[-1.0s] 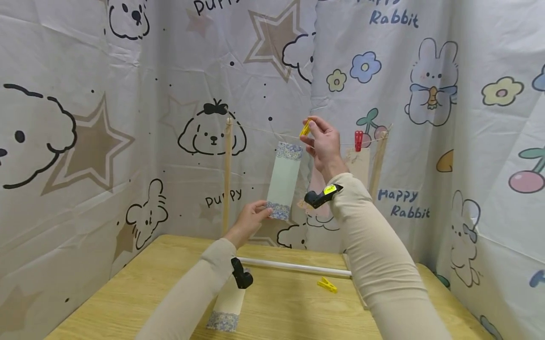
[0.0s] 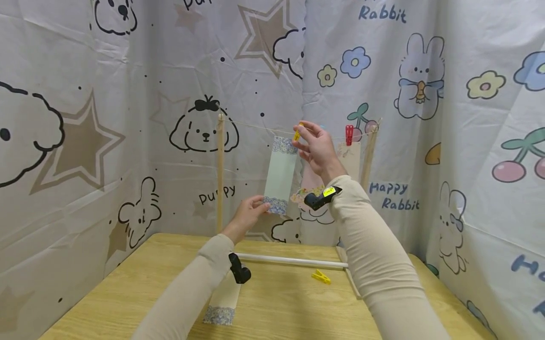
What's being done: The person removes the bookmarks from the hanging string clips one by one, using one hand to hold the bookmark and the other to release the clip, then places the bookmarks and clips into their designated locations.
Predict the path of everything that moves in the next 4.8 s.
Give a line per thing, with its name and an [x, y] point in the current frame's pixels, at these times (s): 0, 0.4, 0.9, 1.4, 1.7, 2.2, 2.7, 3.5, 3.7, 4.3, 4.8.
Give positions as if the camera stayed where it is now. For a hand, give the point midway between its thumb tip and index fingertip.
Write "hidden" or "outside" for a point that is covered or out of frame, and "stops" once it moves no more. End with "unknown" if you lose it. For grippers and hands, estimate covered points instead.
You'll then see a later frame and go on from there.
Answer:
pale green bookmark with blue floral ends: [280, 176] [279, 177] [277, 179] [275, 183] [275, 186] [273, 188] [272, 192] [274, 198] [273, 200] [272, 202] [271, 205]
yellow clothespin: [297, 133] [298, 140] [295, 146] [297, 154] [299, 157] [304, 163] [302, 170] [303, 176] [302, 177] [303, 181] [305, 188]
left hand: [268, 200] [267, 202] [268, 208] [264, 209] [264, 211] [262, 218] [262, 216] [265, 223] [265, 226] [264, 230] [262, 231]
right hand: [297, 126] [297, 133] [294, 138] [295, 146] [297, 149] [302, 154] [301, 159] [301, 167] [300, 169] [301, 172] [303, 178]

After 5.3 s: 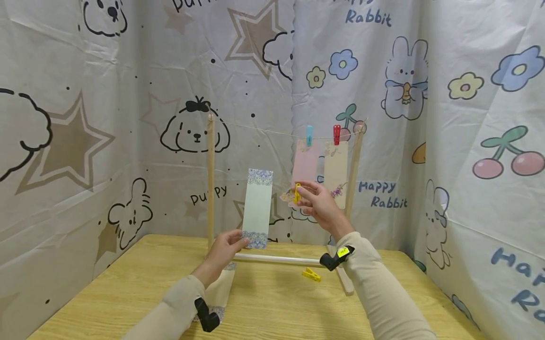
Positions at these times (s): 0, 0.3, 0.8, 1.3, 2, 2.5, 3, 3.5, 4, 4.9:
pale green bookmark with blue floral ends: [257, 209] [259, 212] [259, 217] [256, 224] [256, 235] [255, 239] [255, 241] [254, 243] [255, 245] [253, 259]
yellow clothespin: [297, 194] [296, 196] [298, 202] [300, 211] [305, 224] [306, 231] [307, 234] [307, 239] [313, 244] [318, 249]
left hand: [248, 234] [249, 237] [251, 248] [247, 254] [246, 264] [244, 261] [244, 263] [243, 266] [245, 269] [240, 281]
right hand: [295, 185] [295, 187] [296, 193] [298, 201] [304, 213] [305, 221] [306, 223] [305, 228] [311, 233] [315, 238]

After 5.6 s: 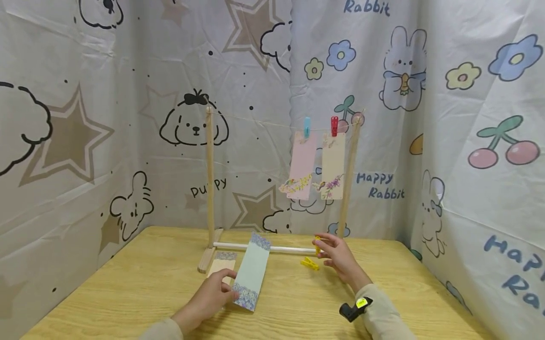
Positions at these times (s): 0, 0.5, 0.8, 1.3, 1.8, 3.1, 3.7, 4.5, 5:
pale green bookmark with blue floral ends: [251, 270] [249, 279] [248, 279] [247, 281] [246, 281] [235, 277] [227, 278] [223, 279] [222, 279]
yellow clothespin: [318, 246] [322, 250] [323, 251] [327, 253] [328, 256] [328, 260] stops
left hand: [239, 282] [241, 283] [243, 286] [240, 291] [240, 295] [229, 290] [222, 290] [217, 294] [216, 294]
right hand: [313, 235] [317, 239] [318, 240] [321, 242] [321, 248] [321, 252] stops

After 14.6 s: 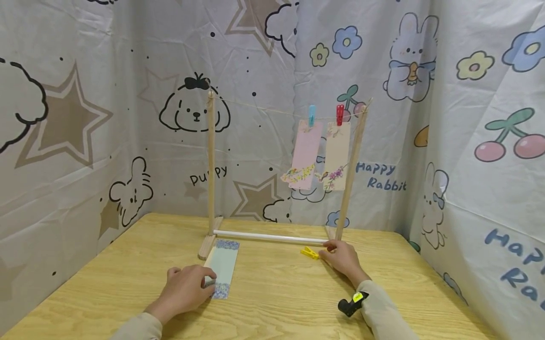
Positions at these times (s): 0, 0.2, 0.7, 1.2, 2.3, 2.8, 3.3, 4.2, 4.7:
left hand: [218, 280] [219, 279] [223, 273] [228, 263] [240, 238] [238, 231] [243, 225] [249, 209] [255, 198]
right hand: [319, 246] [319, 246] [320, 244] [321, 240] [327, 218] [325, 209] [329, 200] [328, 184] [328, 171]

